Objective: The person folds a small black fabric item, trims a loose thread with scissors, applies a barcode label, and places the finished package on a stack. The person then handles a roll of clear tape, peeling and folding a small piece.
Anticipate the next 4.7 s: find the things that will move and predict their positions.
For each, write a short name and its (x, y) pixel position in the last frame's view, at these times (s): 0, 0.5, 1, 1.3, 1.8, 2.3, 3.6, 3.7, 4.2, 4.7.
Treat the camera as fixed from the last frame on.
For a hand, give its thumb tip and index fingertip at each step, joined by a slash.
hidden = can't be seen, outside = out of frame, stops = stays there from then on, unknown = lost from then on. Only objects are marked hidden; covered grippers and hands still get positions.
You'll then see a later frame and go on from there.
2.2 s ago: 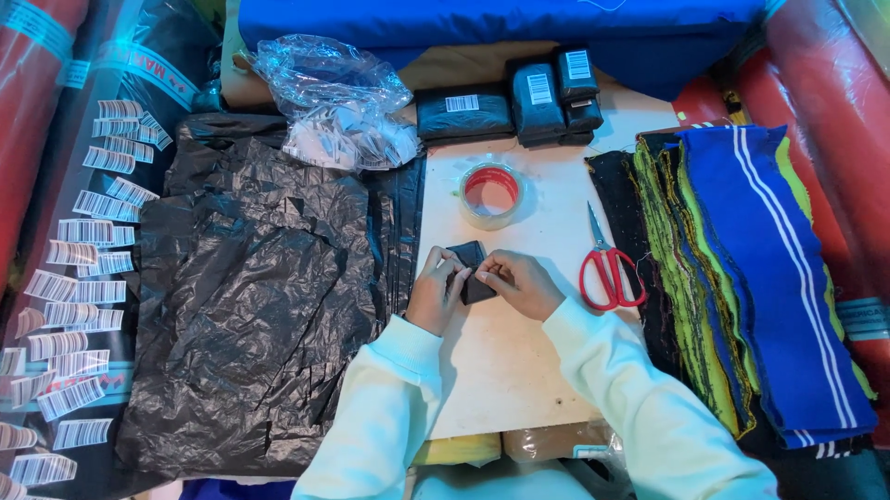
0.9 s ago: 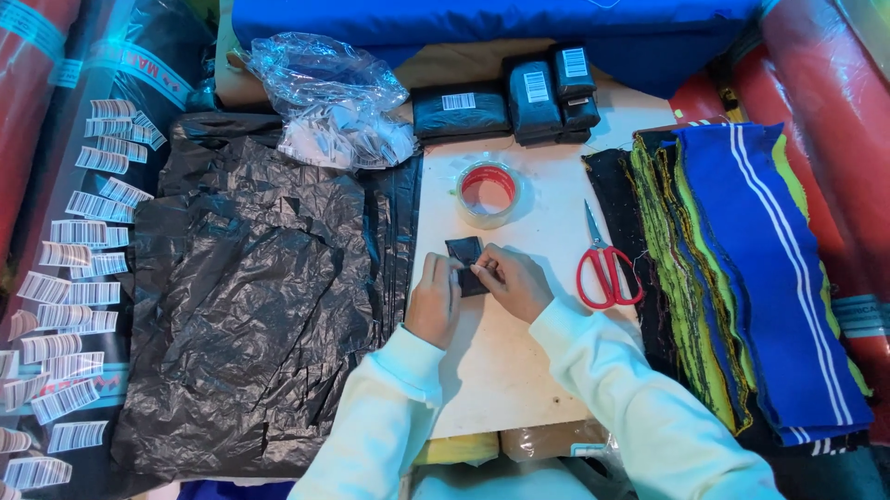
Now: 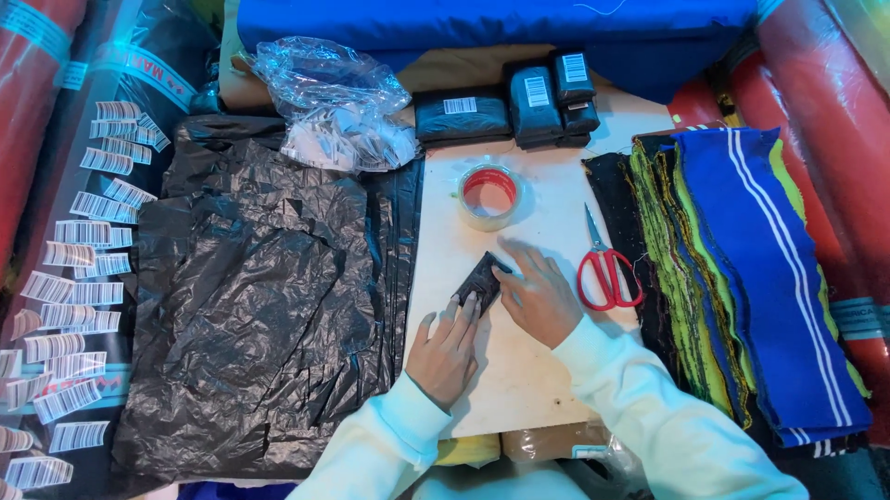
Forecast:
small black wrapped package: (480, 285) (482, 284) (483, 283) (480, 287) (486, 286) (504, 308) (516, 344) (518, 345) stops
left hand: (472, 347)/(478, 312) (482, 352)/(483, 317) (484, 349)/(485, 318) (482, 350)/(486, 310) (476, 346)/(483, 307) (462, 335)/(472, 319) (486, 338)/(476, 337) stops
right hand: (504, 281)/(494, 273) (496, 311)/(479, 288) (480, 293)/(489, 291) (480, 282)/(481, 277) (487, 288)/(485, 268) (504, 309)/(500, 296) (518, 342)/(507, 331) (519, 343)/(508, 332) (527, 346)/(511, 336) (526, 341)/(512, 330)

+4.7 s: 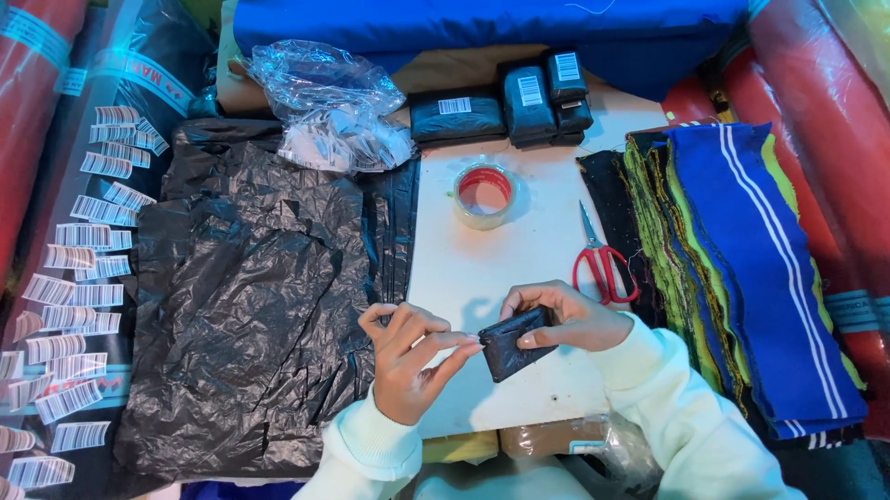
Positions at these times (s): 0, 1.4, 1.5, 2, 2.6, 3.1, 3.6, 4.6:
small black wrapped package: (517, 343) (520, 344) (520, 344) (521, 345) (523, 357) (520, 357) (509, 327) (485, 306)
left hand: (479, 343)/(472, 340) (484, 343)/(474, 338) (482, 342)/(475, 339) (485, 343)/(476, 340) (470, 341)/(484, 357) (468, 338)/(481, 354) (463, 332)/(474, 307) (471, 314)/(457, 312)
right hand: (519, 339)/(506, 329) (521, 339)/(508, 331) (520, 340)/(507, 331) (522, 340)/(508, 330) (524, 352)/(508, 342) (522, 353)/(505, 341) (511, 323)/(502, 314) (486, 312)/(475, 273)

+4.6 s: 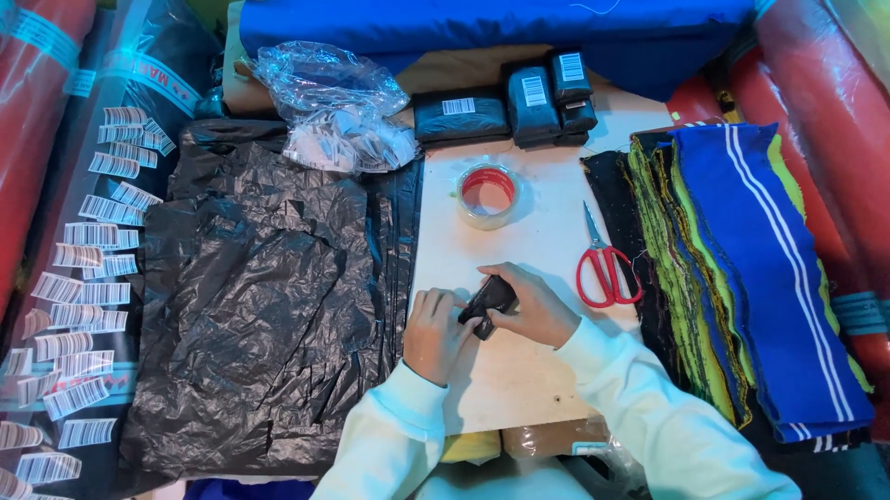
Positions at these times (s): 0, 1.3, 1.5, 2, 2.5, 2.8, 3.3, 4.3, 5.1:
clear tape roll with red core: (488, 196) (488, 196) (488, 196) (488, 196) (483, 188) (511, 202) (515, 211) stops
red-handled scissors: (602, 261) (602, 261) (602, 261) (602, 261) (602, 261) (602, 261) (602, 261) (573, 295) (530, 278)
left hand: (474, 312)/(460, 310) (488, 344)/(490, 314) (483, 344)/(486, 323) (482, 345)/(486, 320) (479, 347)/(484, 323) (481, 348)/(482, 330) (478, 348)/(481, 331) (477, 347)/(477, 338) (479, 346)/(485, 321)
right hand: (488, 311)/(478, 272) (502, 320)/(482, 303) (503, 317)/(478, 302) (513, 281)/(504, 262) (452, 195)/(464, 169) (498, 229)/(494, 199) (603, 291)/(621, 268) (564, 303)/(562, 311) (521, 285)/(520, 299)

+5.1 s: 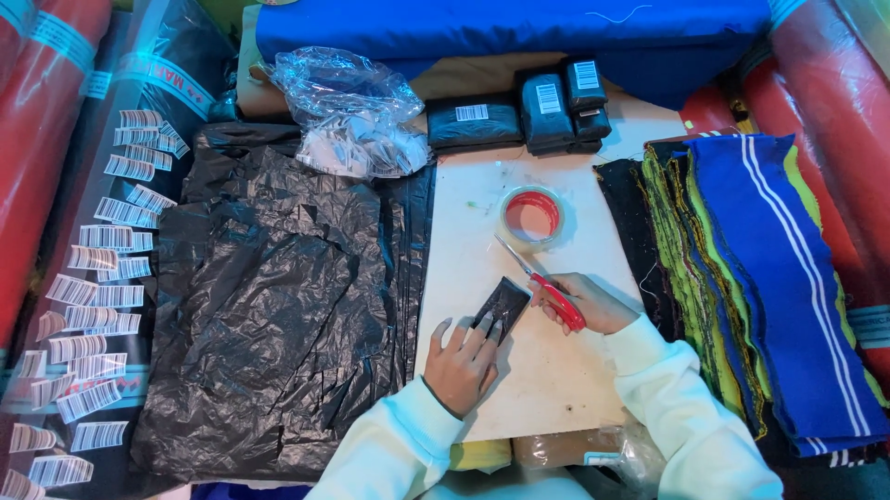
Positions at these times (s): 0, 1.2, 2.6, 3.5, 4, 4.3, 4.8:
red-handled scissors: (545, 287) (542, 286) (572, 304) (597, 303) stops
right hand: (535, 294)/(533, 308) (536, 284)/(535, 309) (573, 320)/(595, 297) (480, 306)/(470, 310) (476, 311)/(477, 309) (479, 308)/(483, 308) (501, 298)/(503, 298)

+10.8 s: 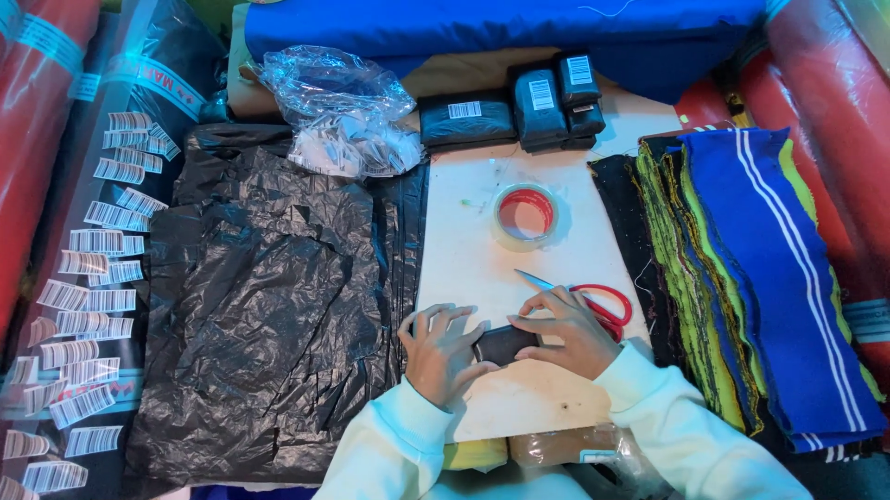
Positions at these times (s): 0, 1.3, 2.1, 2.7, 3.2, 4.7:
white barcode label: (83, 262) (83, 262) (83, 262) (120, 234) (492, 320) (510, 327)
left hand: (500, 366)/(482, 330) (497, 369)/(502, 331) (103, 261)/(131, 256) (144, 235)/(152, 241) (454, 302)/(481, 342) (506, 354)/(491, 304)
right hand: (520, 355)/(510, 325) (527, 348)/(510, 328) (526, 348)/(508, 322) (525, 348)/(508, 322) (549, 314)/(537, 307) (532, 314)/(525, 328)

